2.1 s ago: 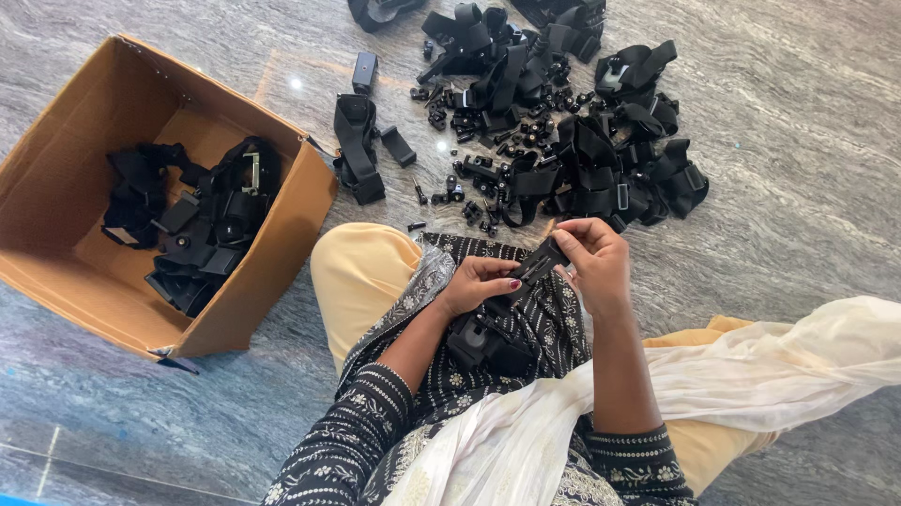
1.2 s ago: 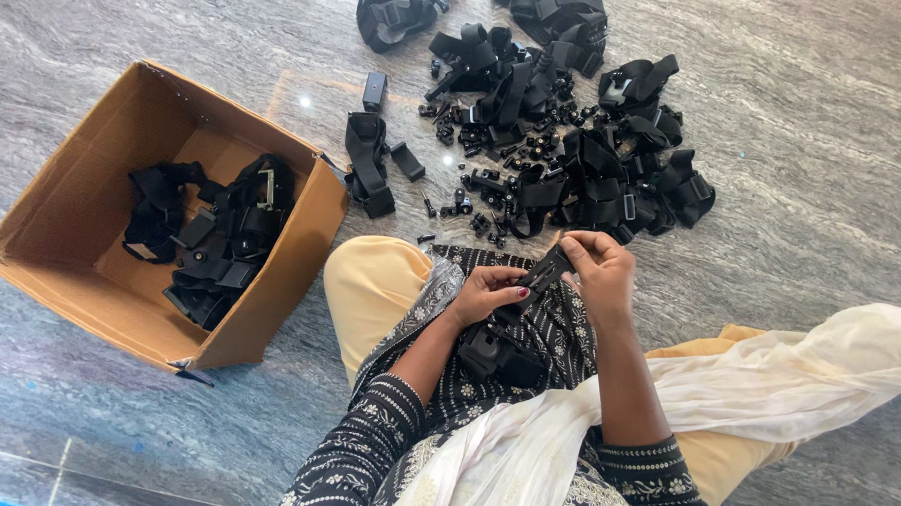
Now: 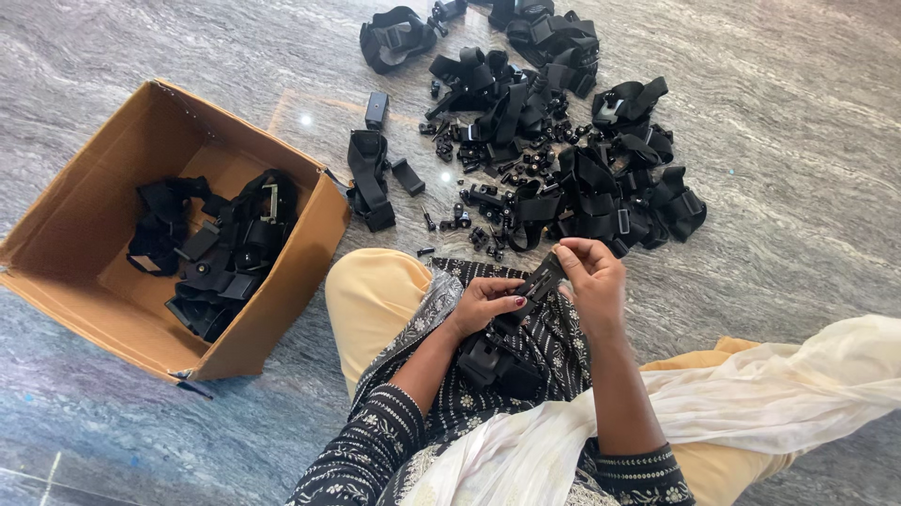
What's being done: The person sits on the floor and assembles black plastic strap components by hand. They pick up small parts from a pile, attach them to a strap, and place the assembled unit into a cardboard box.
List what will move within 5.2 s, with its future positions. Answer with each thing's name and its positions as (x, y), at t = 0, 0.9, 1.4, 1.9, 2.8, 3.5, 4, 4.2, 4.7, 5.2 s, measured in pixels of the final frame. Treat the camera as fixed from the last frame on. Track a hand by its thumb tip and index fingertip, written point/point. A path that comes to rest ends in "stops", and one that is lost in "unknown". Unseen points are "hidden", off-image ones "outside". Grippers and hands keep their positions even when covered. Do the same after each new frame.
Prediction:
black head strap with phone holder base: (498, 356) (496, 357) (496, 358) (495, 356) (499, 361) (502, 349) (509, 291) (501, 284) (482, 274) (475, 272)
black spring-loaded phone clamp jaw: (546, 275) (547, 276) (550, 277) (548, 270) (568, 276) (578, 278) (582, 280) (575, 280) (567, 253) (541, 181)
left hand: (520, 303)/(530, 288) (520, 304)/(530, 289) (520, 305)/(530, 289) (520, 303)/(528, 290) (519, 301)/(530, 292) (497, 290)/(511, 269) (538, 265)/(551, 234) (524, 242)/(534, 217) (488, 215)/(498, 209) (487, 220)/(497, 208)
right hand: (562, 248)/(560, 241) (563, 250)/(566, 241) (565, 248)/(560, 245) (544, 265)/(549, 248) (573, 264)/(577, 245) (588, 275)/(593, 251) (590, 284)/(598, 259) (585, 282)/(591, 257) (576, 257)/(590, 231) (550, 191)/(558, 161)

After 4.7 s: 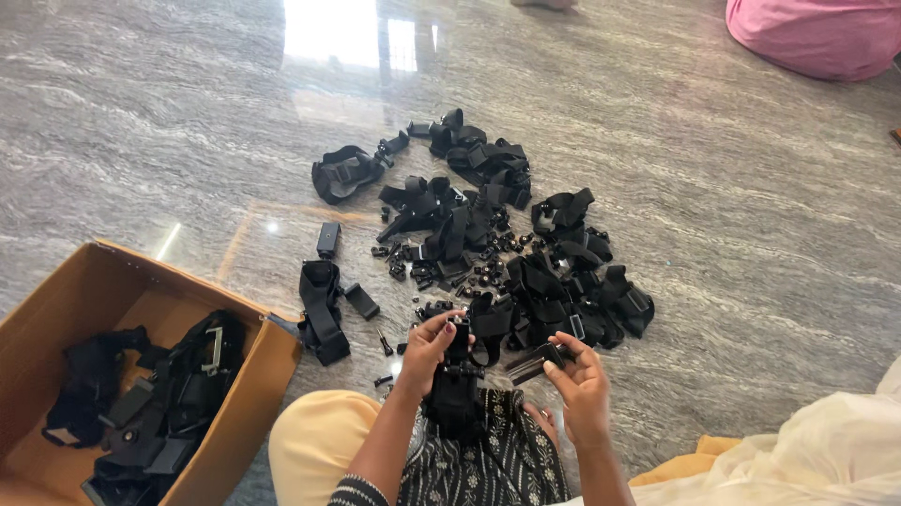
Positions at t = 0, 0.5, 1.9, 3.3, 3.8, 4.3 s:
black spring-loaded phone clamp jaw: (539, 361) (504, 303) (480, 313) stops
left hand: (453, 325)/(463, 315) (453, 332)/(462, 316) (465, 346)/(478, 330) (464, 338)/(479, 326) (473, 347)/(478, 325) (471, 342)/(476, 323)
right hand: (549, 366)/(558, 336) (515, 312)/(520, 284) (487, 323)/(482, 294) (483, 313)/(482, 280) stops

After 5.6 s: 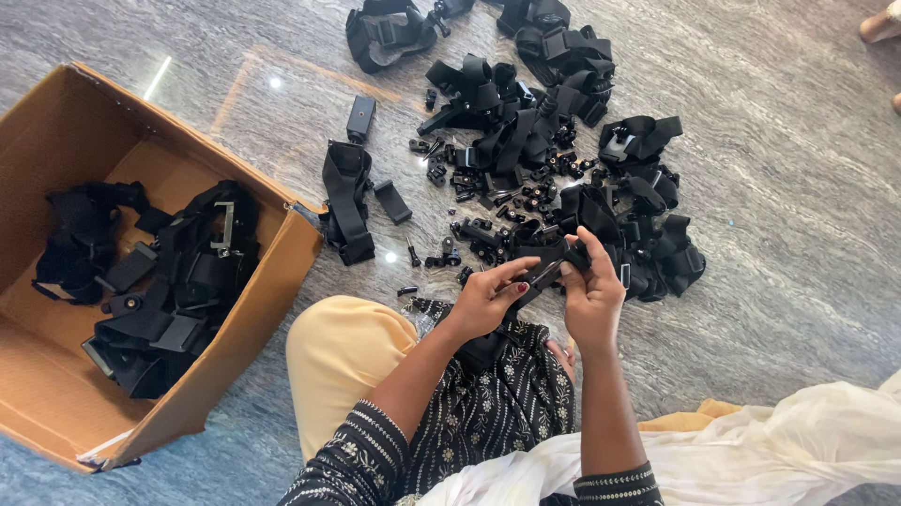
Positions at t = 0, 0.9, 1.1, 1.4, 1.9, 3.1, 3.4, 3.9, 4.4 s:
left hand: (523, 288)/(534, 261) (522, 284)/(526, 271) (524, 285)/(526, 271) (523, 284)/(526, 270) (523, 285)/(524, 270) (524, 283)/(527, 275) (524, 284)/(525, 278) stops
right hand: (565, 265)/(579, 231) (555, 269)/(568, 235) (556, 267)/(570, 232) (551, 268)/(567, 231) (574, 260)/(567, 233) (568, 253)/(564, 241) (565, 251)/(563, 240) (572, 248)/(570, 245) (573, 249)/(569, 245)

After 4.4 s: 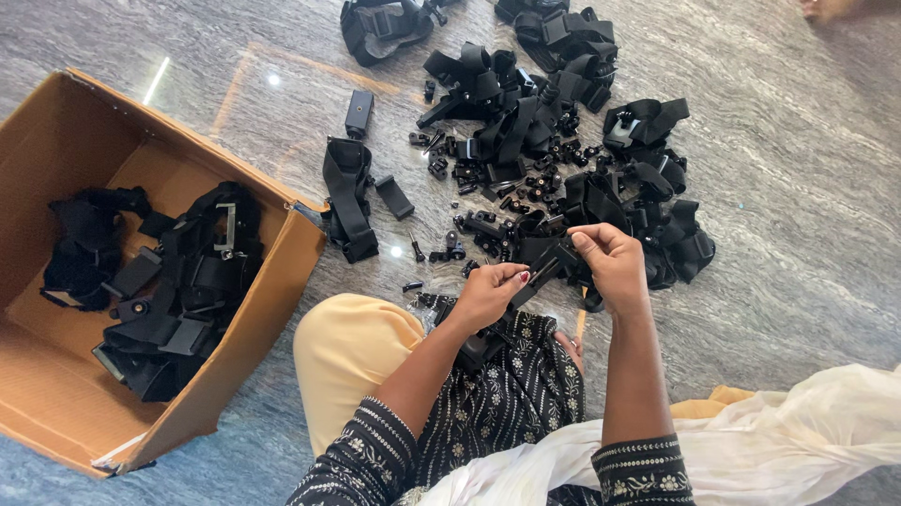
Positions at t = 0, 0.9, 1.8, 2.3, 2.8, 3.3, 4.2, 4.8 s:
right hand: (575, 236)/(571, 233) (577, 240)/(575, 239) (580, 238)/(577, 233) (587, 239)/(589, 228) (587, 239)/(591, 225) (583, 239)/(586, 235) (594, 240)/(584, 233) (588, 240)/(595, 224)

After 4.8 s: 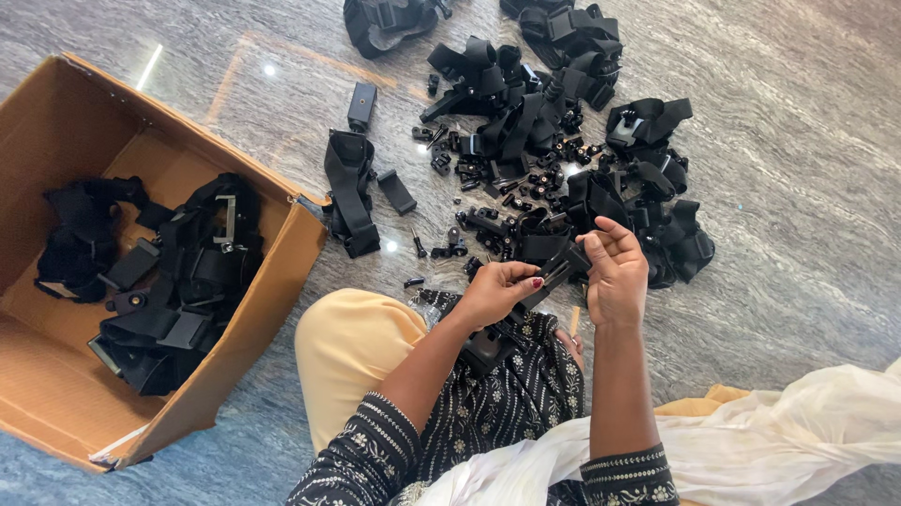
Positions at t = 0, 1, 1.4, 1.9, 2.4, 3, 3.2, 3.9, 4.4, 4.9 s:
right hand: (592, 236)/(599, 220) (599, 241)/(599, 223) (595, 240)/(608, 217) (599, 237)/(608, 218) (601, 238)/(607, 219) (602, 243)/(591, 234) (594, 240)/(589, 233) (604, 237)/(601, 227) (599, 247)/(604, 224) (599, 245)/(594, 239)

